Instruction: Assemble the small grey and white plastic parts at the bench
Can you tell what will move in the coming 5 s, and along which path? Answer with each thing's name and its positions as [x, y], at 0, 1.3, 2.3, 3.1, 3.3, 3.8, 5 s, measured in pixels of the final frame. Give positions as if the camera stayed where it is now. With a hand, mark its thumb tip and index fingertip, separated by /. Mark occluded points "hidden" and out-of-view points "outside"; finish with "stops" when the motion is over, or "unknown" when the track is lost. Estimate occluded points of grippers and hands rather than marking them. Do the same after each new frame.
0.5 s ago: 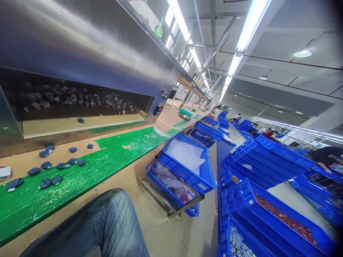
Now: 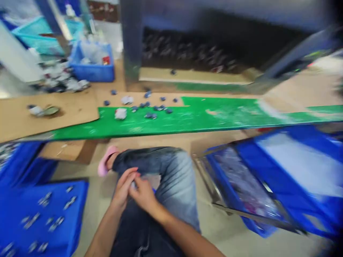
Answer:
grey and white plastic assembly: [133, 185] [132, 179] [131, 176] stops
right hand: [125, 186]/[126, 182] [147, 177]/[138, 169] [135, 170]/[134, 177] [137, 169]/[134, 176] [137, 168]/[135, 173] [144, 167]/[133, 174] [137, 169]/[136, 174]

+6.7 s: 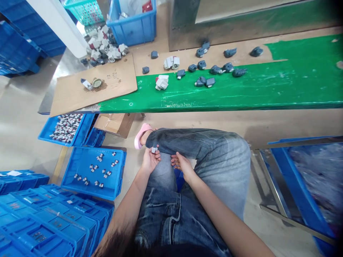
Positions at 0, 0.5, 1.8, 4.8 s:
grey and white plastic assembly: [154, 150] [153, 151] [165, 154] hidden
left hand: [153, 148]/[157, 146] [152, 149]/[157, 148] [164, 155]/[167, 151] unknown
right hand: [176, 152]/[172, 156] [175, 152]/[172, 157] [164, 159]/[166, 149] outside

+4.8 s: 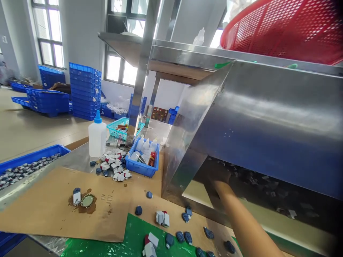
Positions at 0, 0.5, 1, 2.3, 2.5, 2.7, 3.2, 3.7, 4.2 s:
white plastic body with red trim: [151, 245] [151, 245] [151, 245] outside outside outside outside [164, 255] [164, 255]
small white part with dark grey end: hidden hidden [205, 199] outside hidden hidden hidden hidden hidden
right hand: [201, 162]/[203, 166] [199, 163]/[199, 165] [211, 203]/[210, 196] outside outside/[187, 255] [195, 232]/[185, 233] [181, 245]/[173, 243] [181, 245]/[173, 245] [180, 244]/[175, 249]

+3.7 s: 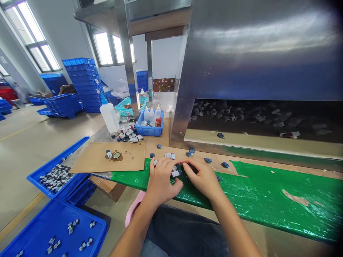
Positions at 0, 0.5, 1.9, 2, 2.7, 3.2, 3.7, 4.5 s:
left hand: [176, 178]/[181, 163] [174, 176]/[180, 162] [176, 172]/[180, 164] [175, 172]/[179, 164] [172, 169]/[174, 163] [169, 172]/[173, 168] [174, 178]/[178, 162] [180, 173]/[180, 162]

